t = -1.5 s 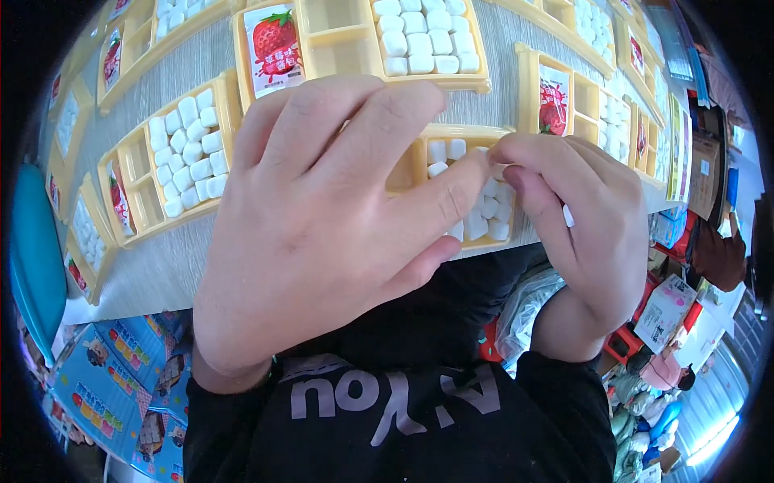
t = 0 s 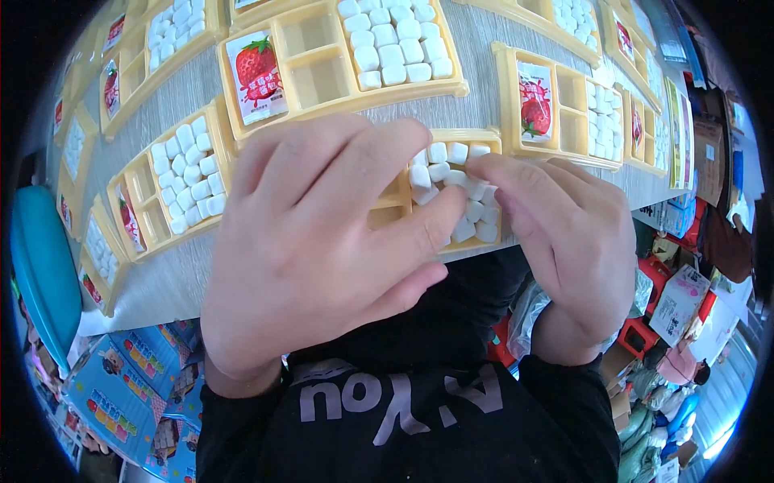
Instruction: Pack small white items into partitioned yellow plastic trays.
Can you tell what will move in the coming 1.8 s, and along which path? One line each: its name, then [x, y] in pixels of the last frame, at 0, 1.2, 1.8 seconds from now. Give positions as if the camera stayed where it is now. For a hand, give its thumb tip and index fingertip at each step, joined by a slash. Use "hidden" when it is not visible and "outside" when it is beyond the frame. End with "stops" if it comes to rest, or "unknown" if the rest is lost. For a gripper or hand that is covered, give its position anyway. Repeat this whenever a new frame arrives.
small white cube: [476, 187] [482, 163] hidden
left hand: [419, 261]/[431, 193] [396, 229]/[410, 185] [388, 230]/[393, 189]
right hand: [515, 196]/[489, 163] [492, 190]/[505, 146] [467, 195]/[465, 170]

